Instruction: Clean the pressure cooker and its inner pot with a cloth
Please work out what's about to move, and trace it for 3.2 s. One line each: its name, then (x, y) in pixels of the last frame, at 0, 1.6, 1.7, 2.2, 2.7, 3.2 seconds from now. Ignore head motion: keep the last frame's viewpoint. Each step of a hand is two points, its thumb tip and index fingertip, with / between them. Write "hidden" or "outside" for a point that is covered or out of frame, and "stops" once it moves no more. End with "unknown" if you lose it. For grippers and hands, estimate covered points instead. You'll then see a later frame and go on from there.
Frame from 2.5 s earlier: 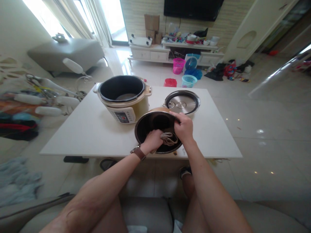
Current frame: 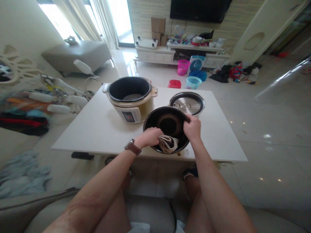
black-lined metal inner pot: (167, 129) (218, 140) stops
beige patterned cloth: (168, 144) (154, 120) (155, 122) (156, 120) (162, 121) (160, 120)
left hand: (158, 141)/(161, 144) (152, 121)/(156, 116) (152, 119)/(157, 115) (150, 113)/(160, 113) (153, 115)/(163, 114) (155, 114)/(165, 114)
right hand: (186, 121)/(180, 114) (240, 136)/(251, 131) (238, 129)/(256, 123) (159, 130)/(162, 119) (175, 120)/(173, 120) (158, 130)/(163, 122)

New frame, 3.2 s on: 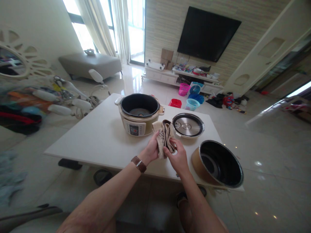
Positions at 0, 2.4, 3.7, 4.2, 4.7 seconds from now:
beige patterned cloth: (165, 138) hidden (186, 144) (187, 144) (196, 145)
gold pressure cooker body: (139, 114) (141, 115) (138, 127) (147, 137) (149, 136)
left hand: (161, 132)/(170, 133) (130, 128)/(128, 123) (115, 131)/(114, 131) (163, 151)/(160, 149) (126, 145)/(125, 146)

